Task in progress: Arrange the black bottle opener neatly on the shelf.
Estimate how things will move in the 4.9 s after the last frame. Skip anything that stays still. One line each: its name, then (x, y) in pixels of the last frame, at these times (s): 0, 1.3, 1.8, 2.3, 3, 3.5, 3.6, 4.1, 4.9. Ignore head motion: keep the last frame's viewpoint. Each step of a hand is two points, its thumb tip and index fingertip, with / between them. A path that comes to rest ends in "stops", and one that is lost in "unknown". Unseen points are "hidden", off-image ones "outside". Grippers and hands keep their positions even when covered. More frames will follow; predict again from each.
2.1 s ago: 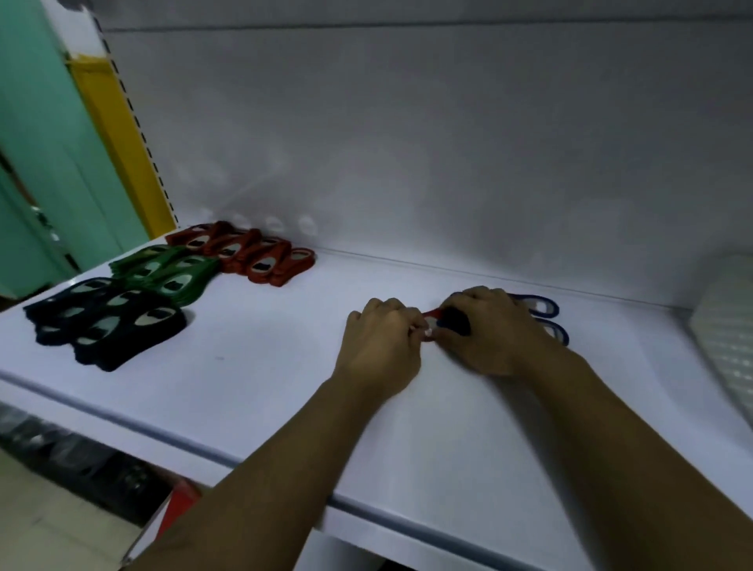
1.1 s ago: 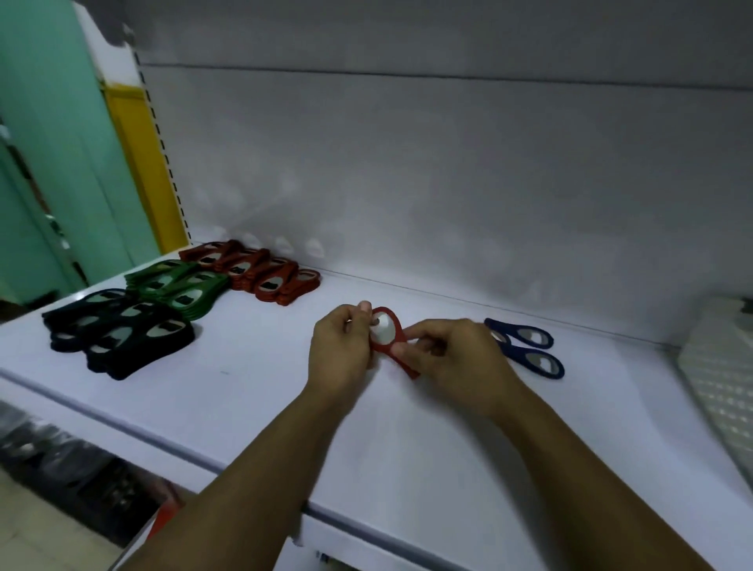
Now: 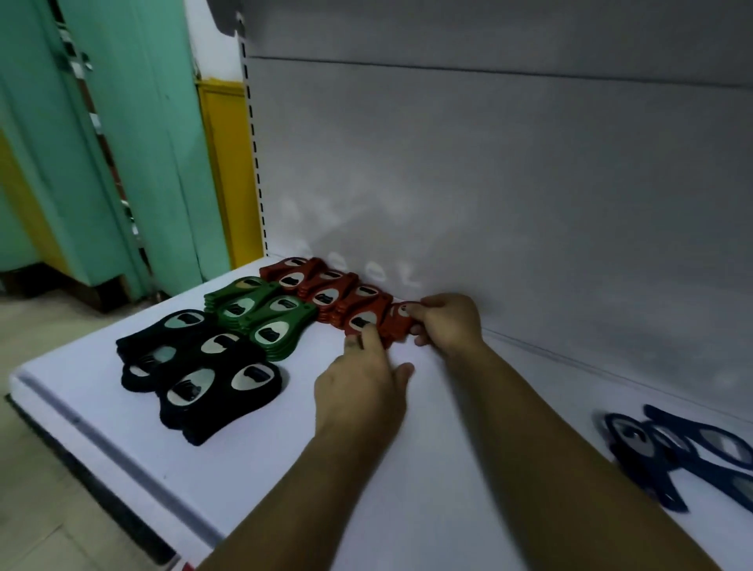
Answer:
stack of blue bottle openers: (642, 456) (642, 456) (642, 456) (652, 454) (665, 451) (658, 467) (658, 467) (679, 436) (641, 446)
left hand: (408, 355)/(372, 319) (369, 338)/(371, 326) (381, 330)/(367, 316) (508, 391)/(482, 346) (641, 480)/(656, 434) (623, 477)/(647, 451) (634, 477)/(643, 449) (626, 436)/(627, 416) (620, 438)/(594, 420)
right hand: (406, 309)/(412, 310) (412, 310)/(411, 299) (415, 310)/(415, 298) (521, 399)/(520, 341) (701, 487)/(713, 487) (717, 494)/(699, 475) (712, 500)/(694, 476) outside (734, 502)/(701, 447)

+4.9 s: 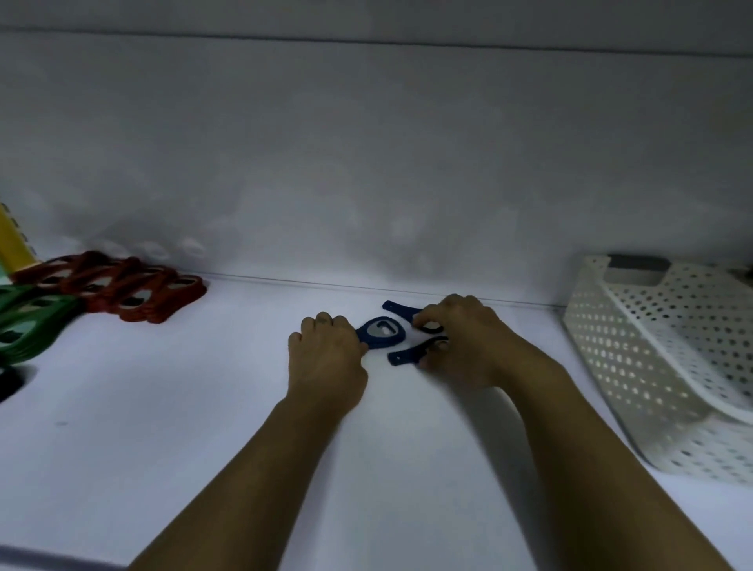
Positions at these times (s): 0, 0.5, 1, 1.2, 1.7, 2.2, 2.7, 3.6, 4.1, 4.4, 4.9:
stack of blue bottle openers: (376, 333) (375, 324) (405, 345) (406, 343) (400, 345) (389, 329) (354, 319) (357, 338) (356, 344) (351, 337) (303, 356)
blue bottle opener: (416, 352) (417, 347) (409, 336) (409, 335) (403, 335) (395, 314) (356, 309) (366, 328) hidden hidden hidden
blue bottle opener: (412, 314) (412, 314) (412, 314) (412, 314) (412, 314) (414, 315) (417, 316) (393, 345) (366, 331) (358, 324) (308, 345)
left hand: (356, 331)/(345, 325) (342, 332)/(343, 324) (393, 335)/(378, 326) (397, 342)/(381, 332) (390, 345)/(374, 333) (403, 340)/(386, 313) (361, 298)/(377, 322) (357, 306)/(392, 334) (351, 296)/(394, 323) (342, 290)/(382, 319) (286, 297)/(320, 357)
right hand: (421, 349)/(409, 320) (432, 347)/(420, 329) (447, 329)/(431, 324) (447, 328)/(431, 317) (421, 323)/(418, 333) (411, 307)/(396, 294) (428, 313)/(420, 314) (401, 328)/(389, 304) (373, 313)/(371, 287) (359, 306)/(367, 276) (331, 320)/(319, 302)

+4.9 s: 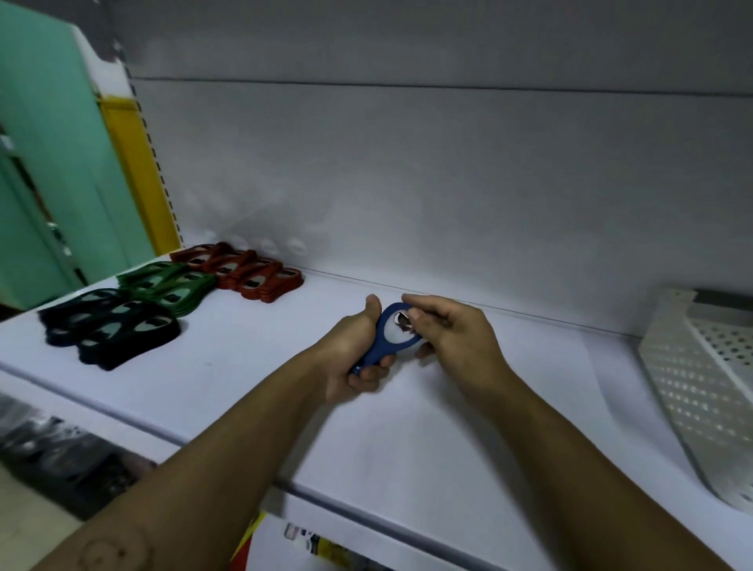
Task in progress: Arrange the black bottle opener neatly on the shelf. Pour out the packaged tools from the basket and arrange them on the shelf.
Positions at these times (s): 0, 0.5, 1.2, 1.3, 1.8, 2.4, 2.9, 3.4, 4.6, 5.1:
stack of blue bottle openers: (389, 337) (309, 345) (167, 342) (161, 335) (162, 337) (152, 337) (150, 347) (147, 361) hidden hidden
blue bottle opener: (392, 331) (319, 339) (183, 337) (177, 330) (174, 332) (160, 332) (156, 342) (150, 355) hidden hidden
white perforated basket: (704, 383) (704, 383) (704, 383) (704, 383) (704, 383) (704, 383) (704, 383) (704, 383) outside outside
left hand: (375, 292)/(398, 343) (329, 365)/(301, 363) (182, 353)/(170, 344) (177, 347)/(164, 337) (177, 344)/(164, 341) (173, 343)/(158, 342) (207, 346)/(192, 321) (538, 378)/(525, 317) outside outside
right hand: (411, 314)/(402, 299) (337, 324)/(335, 313) (220, 319)/(220, 319) (212, 314)/(211, 314) (225, 325)/(228, 313) (210, 335)/(222, 309) (238, 349)/(268, 301) (539, 367)/(569, 312) outside outside

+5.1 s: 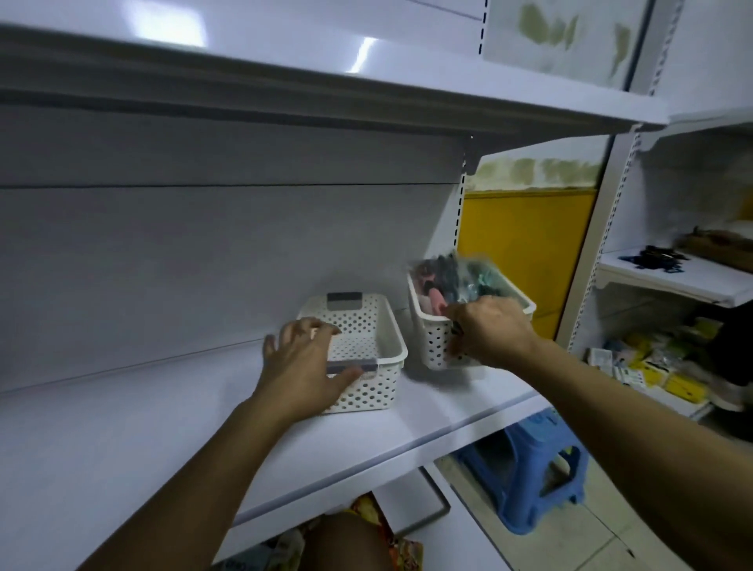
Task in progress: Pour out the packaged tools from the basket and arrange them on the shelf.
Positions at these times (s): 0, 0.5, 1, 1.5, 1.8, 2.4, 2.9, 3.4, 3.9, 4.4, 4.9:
white perforated basket: (353, 351) (350, 379) (350, 383) (363, 387) (365, 388) (371, 387) (417, 389) (419, 379) (361, 374) (289, 359) (256, 329)
white perforated basket: (466, 316) (358, 297) (345, 315) (356, 338) (358, 342) (369, 351) (380, 365) (382, 363) (321, 361) (247, 354) (236, 338)
mint green packaged tools: (482, 283) (386, 247) (372, 274) (376, 298) (375, 306) (384, 317) (353, 363) (334, 372) (264, 376) (160, 395) (112, 411)
blue-gray packaged tools: (453, 280) (349, 248) (342, 271) (348, 300) (348, 313) (363, 318) (332, 401) (321, 431) (260, 426) (216, 408) (174, 392)
pink packaged tools: (433, 295) (321, 266) (318, 285) (326, 322) (328, 326) (339, 342) hidden hidden hidden hidden (231, 423)
left hand: (362, 363)/(339, 324) (335, 373)/(306, 325) (325, 382)/(305, 328) (342, 371)/(308, 305) (340, 379)/(327, 328) (364, 296)/(337, 302) (349, 313)/(334, 351) (342, 336)/(335, 366) (287, 345)/(287, 353) (186, 355)/(191, 347) (151, 348)/(135, 350)
right hand: (442, 326)/(436, 301) (344, 301)/(338, 283) (317, 339)/(328, 309) (334, 365)/(337, 341) (362, 354)/(361, 335) (401, 331)/(404, 333) (343, 320)/(368, 310) (340, 321)/(386, 296) (255, 327)/(305, 317) (135, 334)/(205, 294) (103, 358)/(174, 283)

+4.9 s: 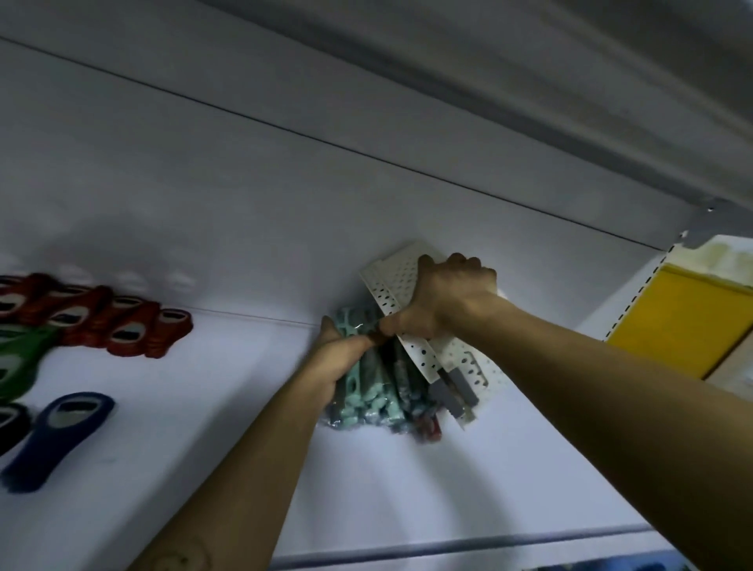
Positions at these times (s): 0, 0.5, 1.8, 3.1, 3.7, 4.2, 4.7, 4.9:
white perforated basket: (445, 336) (431, 334) (668, 442) (574, 361) stops
white perforated basket: (418, 336) (404, 336) (620, 387) (568, 332) stops
mint green packaged tools: (365, 383) (350, 393) (343, 383) (343, 383) (344, 383) (332, 369) (348, 359) (343, 355)
blue-gray packaged tools: (408, 383) (412, 380) (412, 380) (412, 380) (401, 370) (384, 351) stops
pink packaged tools: (429, 427) (455, 368) stops
left hand: (400, 332)/(342, 317) (380, 347)/(328, 325) (592, 439)/(560, 414) (511, 419)/(498, 361) (374, 386)/(309, 342) (377, 361)/(318, 334) (401, 410)/(378, 344) (392, 410)/(362, 351)
right hand: (372, 329)/(426, 274) (367, 330)/(417, 276) (655, 354)/(629, 377) (526, 403)/(547, 337) (380, 365)/(383, 322) (372, 355)/(363, 334) (378, 348)/(372, 323) (380, 350)/(374, 322)

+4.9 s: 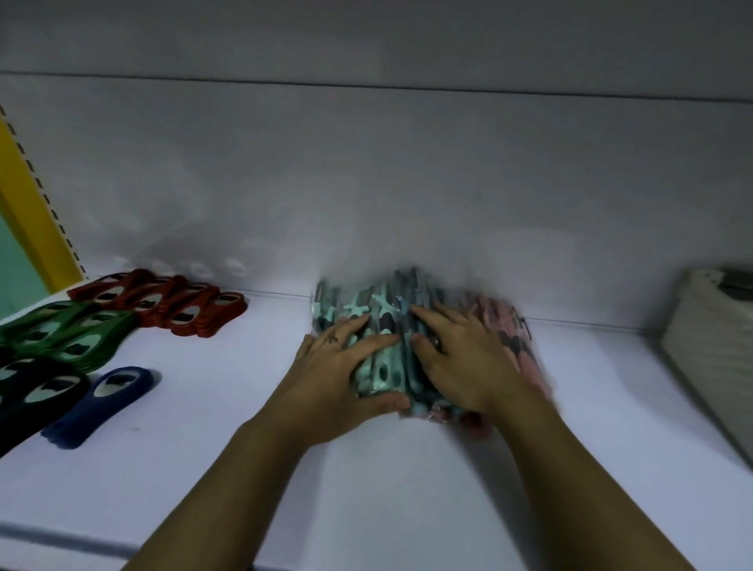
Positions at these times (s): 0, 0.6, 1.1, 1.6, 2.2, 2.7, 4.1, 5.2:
mint green packaged tools: (362, 336) (352, 334) (345, 328) (345, 329) (329, 327) (329, 323) (342, 320) (316, 330)
blue-gray packaged tools: (424, 330) (421, 330) (417, 339) (447, 337) (455, 341) (449, 337) (505, 356) (484, 351)
left hand: (409, 406)/(395, 331) (404, 406)/(386, 317) (356, 356)/(359, 317) (370, 357)/(364, 308) (318, 350)/(321, 312) (318, 350)/(325, 314) (361, 364)/(355, 342) (331, 316)/(318, 328)
right hand: (412, 330)/(412, 296) (393, 369)/(405, 307) (397, 365)/(409, 300) (375, 388)/(347, 341) (367, 413)/(342, 370) (346, 404)/(327, 372) (426, 362)/(422, 341) (314, 340)/(308, 307)

